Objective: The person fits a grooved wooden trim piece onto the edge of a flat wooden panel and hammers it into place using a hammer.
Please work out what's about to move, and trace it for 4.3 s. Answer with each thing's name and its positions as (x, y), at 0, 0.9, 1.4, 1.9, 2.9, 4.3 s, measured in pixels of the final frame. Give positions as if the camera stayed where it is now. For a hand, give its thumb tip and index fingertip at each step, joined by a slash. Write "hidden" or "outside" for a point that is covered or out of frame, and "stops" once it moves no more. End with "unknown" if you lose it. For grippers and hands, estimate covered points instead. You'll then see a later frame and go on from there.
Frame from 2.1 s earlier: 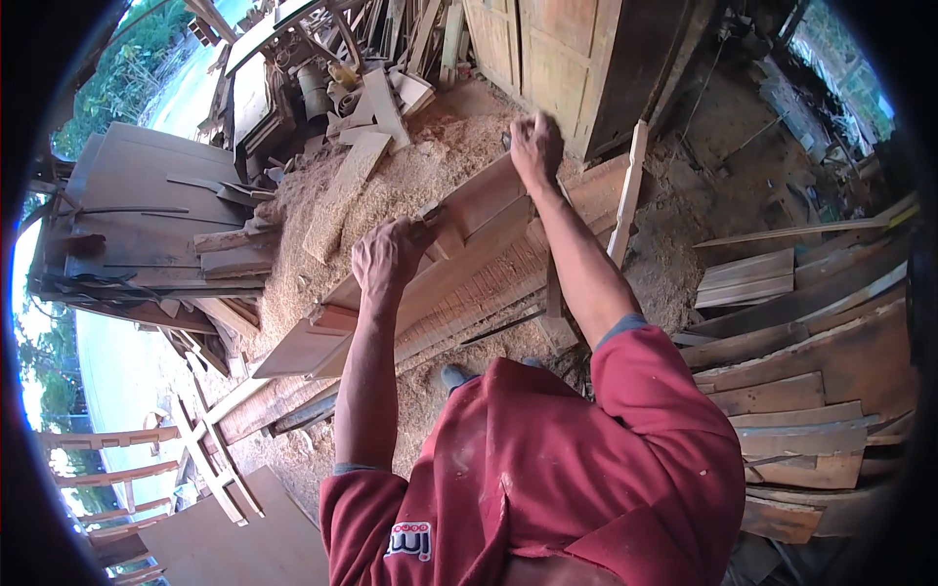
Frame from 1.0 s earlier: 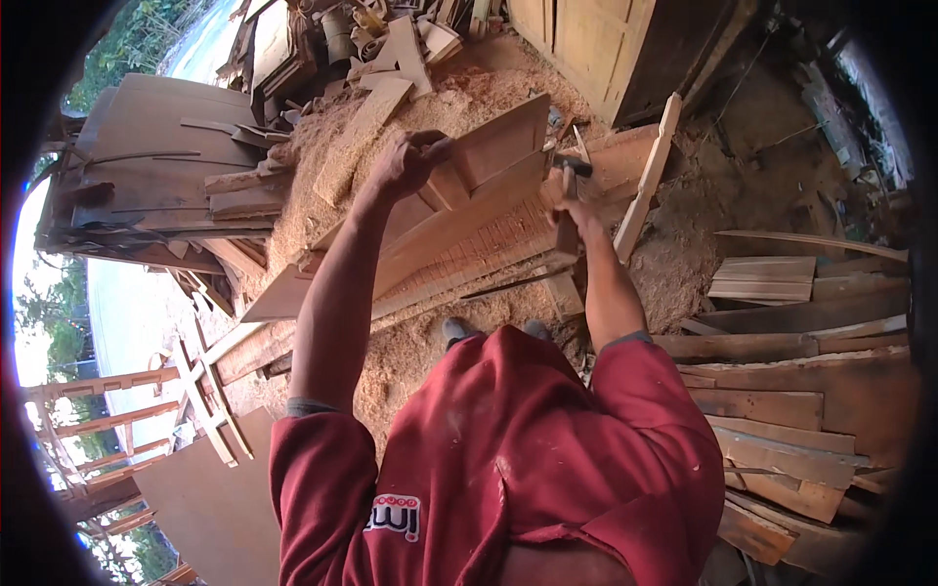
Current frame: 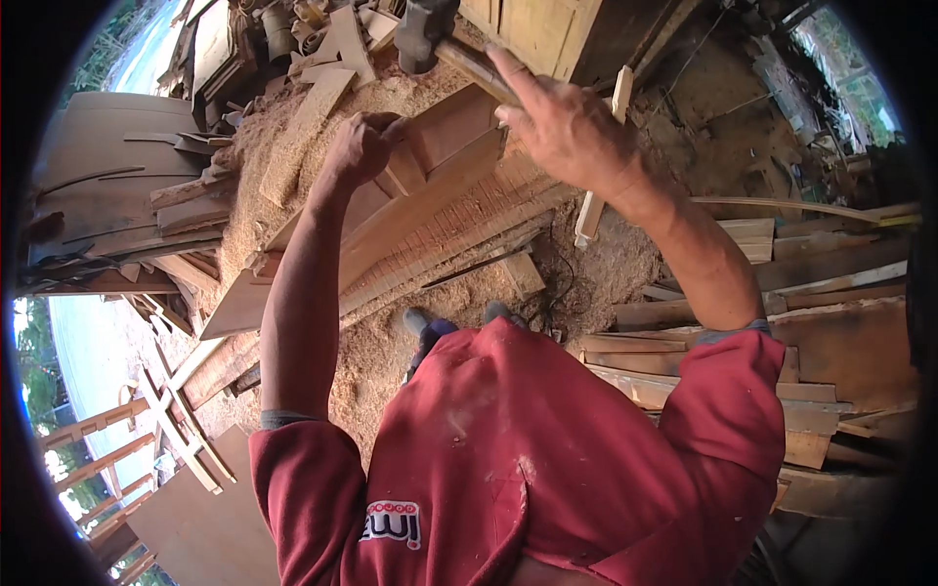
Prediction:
sledge hammer with wooden handle: (466, 62) (477, 47) (492, 91) (481, 91) (534, 247) (554, 184)
flat wooden door panel: (374, 202) (385, 199) (397, 200) (389, 197) (400, 207) (375, 198)
left hand: (405, 122)/(404, 128) (409, 119)/(410, 122) (411, 118)/(410, 120) (409, 116)/(403, 118) (412, 138)/(400, 124) (349, 79)/(369, 83)
right hand: (503, 114)/(503, 51) (497, 79)/(492, 13) (504, 111)/(484, 54) (510, 125)/(495, 73) (523, 262)/(528, 259) (505, 182)/(519, 154)

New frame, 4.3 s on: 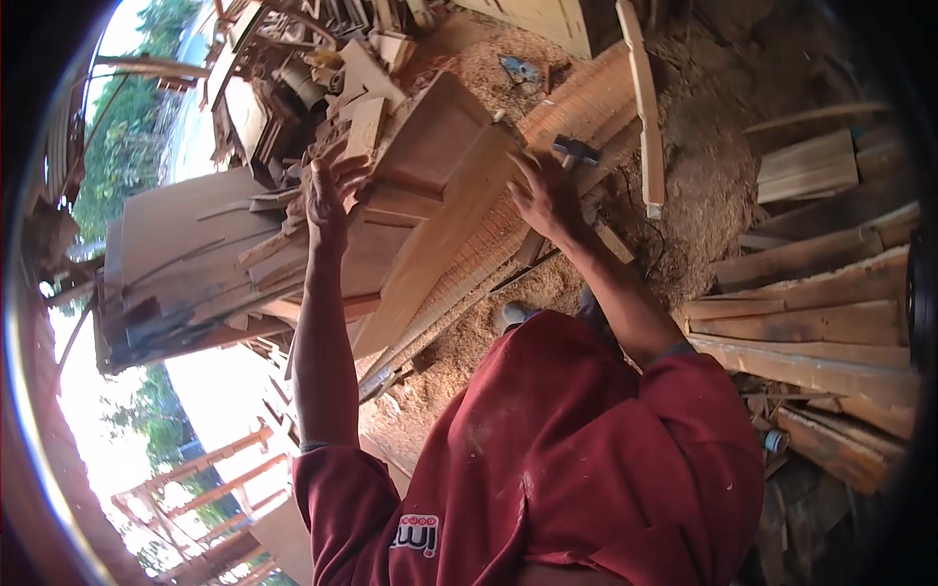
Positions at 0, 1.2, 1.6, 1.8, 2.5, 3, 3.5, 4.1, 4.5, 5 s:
sledge hammer with wooden handle: (564, 166) (353, 179) (295, 251) (347, 247) (298, 274) (279, 350) (283, 326) (260, 393) (314, 383) (310, 388)
flat wooden door panel: (388, 242) (394, 262) (390, 261) (395, 261) (382, 275) (372, 289) (368, 283) (370, 303) stops
left hand: (315, 158)/(345, 145) (354, 275)/(344, 277) (351, 276)/(350, 273) (353, 270)/(353, 269) (326, 340)/(312, 336) (324, 338)/(313, 338) (322, 333)/(313, 332) (313, 318)/(311, 316) stops
right hand: (515, 181)/(513, 149) (397, 209)/(363, 152) (355, 260)/(296, 224) (403, 251)/(346, 220) (331, 279)/(299, 249) (308, 340)/(271, 329) (311, 325)/(283, 308) (252, 389)/(246, 376) (305, 372)/(311, 366) (302, 377)/(308, 369)

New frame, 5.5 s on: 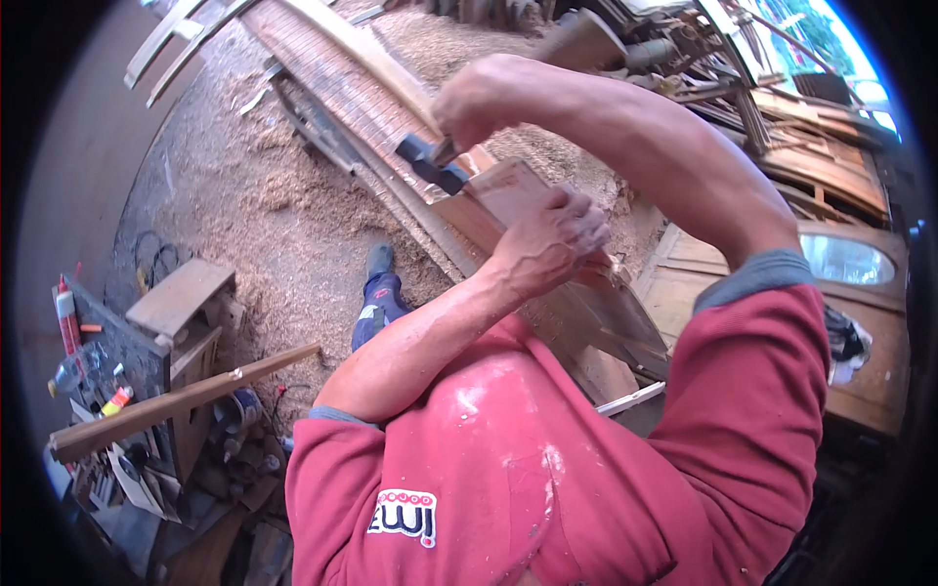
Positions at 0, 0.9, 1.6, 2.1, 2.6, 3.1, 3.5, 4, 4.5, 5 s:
sledge hammer with wooden handle: (440, 157) (733, 294) (598, 396) (588, 376) stops
grooved wooden trim piece: (638, 397) (638, 397) (638, 397) (638, 397) (650, 435) (782, 563) (801, 494) (774, 448) (702, 362) (675, 329)
flat wooden door panel: (564, 278) (551, 268) (596, 310) (577, 291) stops
left hand: (589, 253)/(593, 241) (571, 273)/(603, 217) (562, 255)/(601, 221) (531, 241)/(568, 202) (551, 279)/(598, 215) (690, 436)/(742, 389) (684, 387)/(698, 364) (632, 291)/(656, 263) (617, 270)/(613, 226) (595, 248)/(580, 202)
right hand: (456, 143)/(481, 131) (703, 319)/(712, 300) (604, 386)/(604, 397) (589, 381)/(595, 395) (575, 401)/(582, 416) (663, 409)/(664, 411) (636, 407)/(688, 377) (728, 436)/(775, 435) (707, 386)/(710, 375) (696, 360)/(700, 350)

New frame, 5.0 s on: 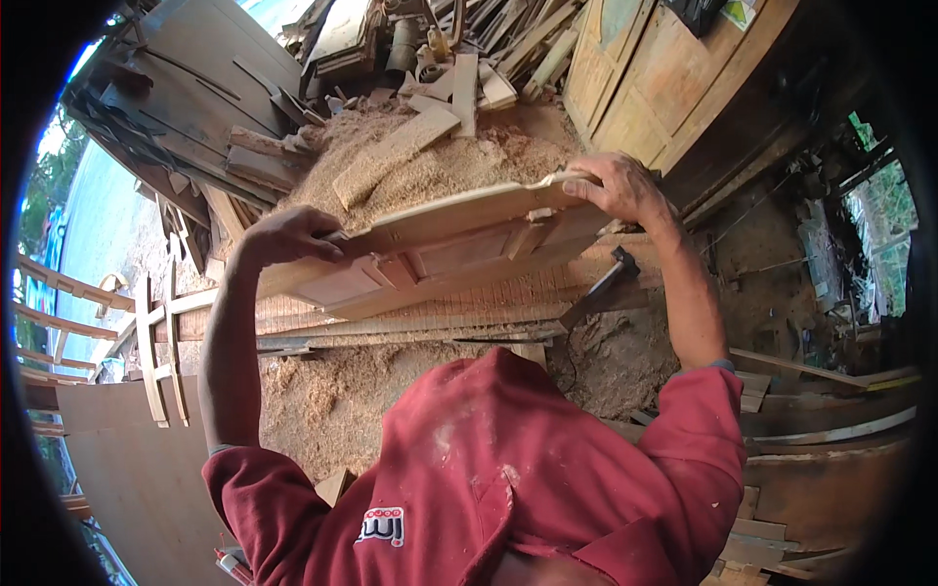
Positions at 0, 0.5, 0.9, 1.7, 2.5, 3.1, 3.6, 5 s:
grooved wooden trim piece: (447, 220) (473, 207) (476, 207) (491, 92) (489, 106) (483, 95) (423, 213) (440, 229)
left hand: (341, 263)/(328, 248) (345, 259)/(339, 233) (343, 247)/(331, 234) (405, 189)/(422, 203) (486, 186)/(506, 186) (465, 211)/(450, 205) (365, 246)/(347, 231) (382, 262)/(364, 234)
right hand: (566, 188)/(574, 174) (570, 197)/(571, 169) (572, 196)/(575, 172) (720, 102)/(726, 79) (478, 69)/(468, 65) (533, 91)/(537, 81) (581, 181)/(574, 151) (567, 213)/(560, 183)

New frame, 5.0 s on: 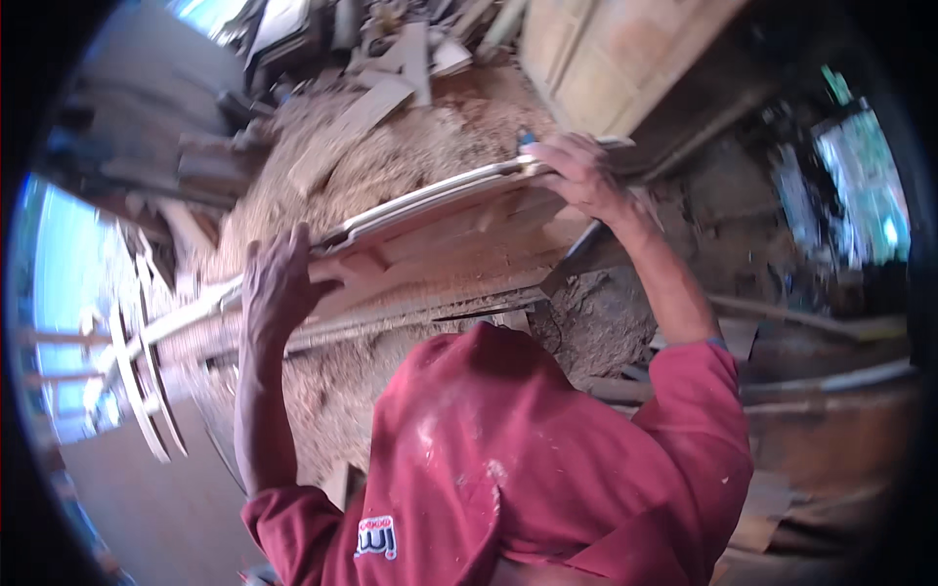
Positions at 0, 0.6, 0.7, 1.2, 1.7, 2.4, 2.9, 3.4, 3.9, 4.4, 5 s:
sledge hammer with wooden handle: (580, 246) (582, 249) (582, 247) (673, 212) (619, 169) (624, 142) (599, 135) (433, 194) (409, 196) (325, 237) (282, 216)
grooved wooden trim piece: (410, 212) (490, 177) (487, 175) (488, 171) (471, 180) (458, 184) (412, 189) (378, 220) (367, 220) (321, 246) (324, 238)
left hand: (350, 256)/(327, 228) (422, 215)/(408, 201) (420, 216)/(407, 202) (427, 210)/(413, 195) (440, 208)/(427, 189) (439, 212)/(429, 195) (429, 229)/(412, 143) (316, 271)/(303, 249) (305, 260)/(300, 250) (299, 283)/(277, 267) (291, 284)/(275, 268)
right hand: (547, 182)/(539, 151) (560, 252)/(586, 257) (558, 249)/(581, 255) (651, 224)/(665, 221) (628, 201)/(642, 178) (619, 178)/(633, 148) (601, 175)/(608, 135) (465, 224)/(459, 176) (450, 229)/(439, 171) (367, 260)/(348, 218) (325, 244)/(289, 184)

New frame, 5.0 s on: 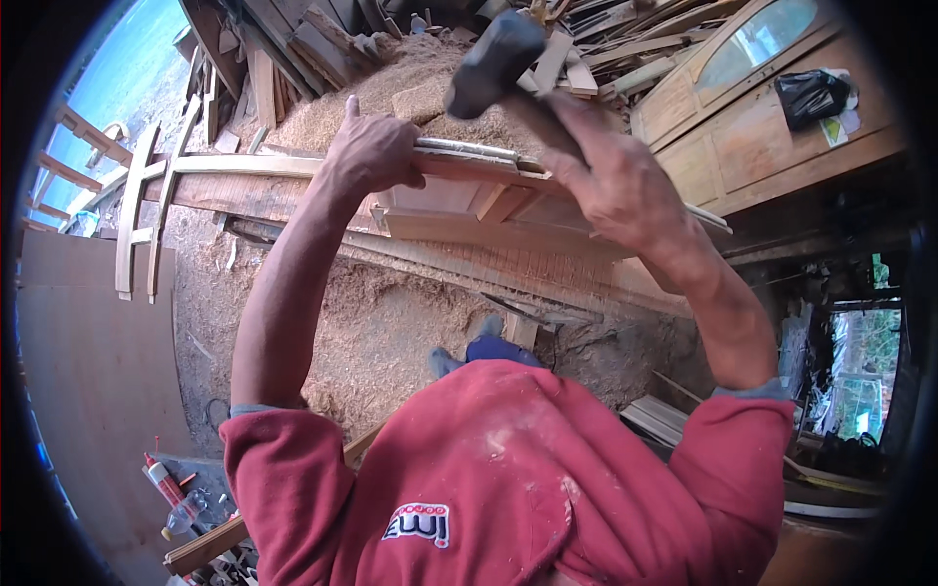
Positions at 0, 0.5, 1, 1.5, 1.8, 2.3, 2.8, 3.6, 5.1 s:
sledge hammer with wooden handle: (532, 111) (533, 122) (752, 165) (724, 202) (738, 199) (717, 226) (736, 200) (652, 192) (653, 285)
grooved wooden trim piece: (476, 160) (496, 167) (604, 171) (537, 153) (545, 149) (546, 152) (542, 164) (588, 170) (598, 176)
left hand: (417, 182)/(406, 159) (416, 188)/(409, 158) (593, 211)/(590, 170) (610, 187)/(609, 178) (606, 193)/(608, 177) (597, 198)/(597, 179) (586, 201)/(575, 180) (582, 201)/(574, 179) (559, 177)/(561, 162)
right hand: (549, 160)/(552, 93) (565, 174)/(575, 119) (757, 218)/(782, 191) (712, 216)/(716, 198) (727, 217)/(732, 196) (713, 243)/(716, 219) (737, 231)/(754, 198) (673, 231)/(684, 197) (654, 241)/(654, 234)

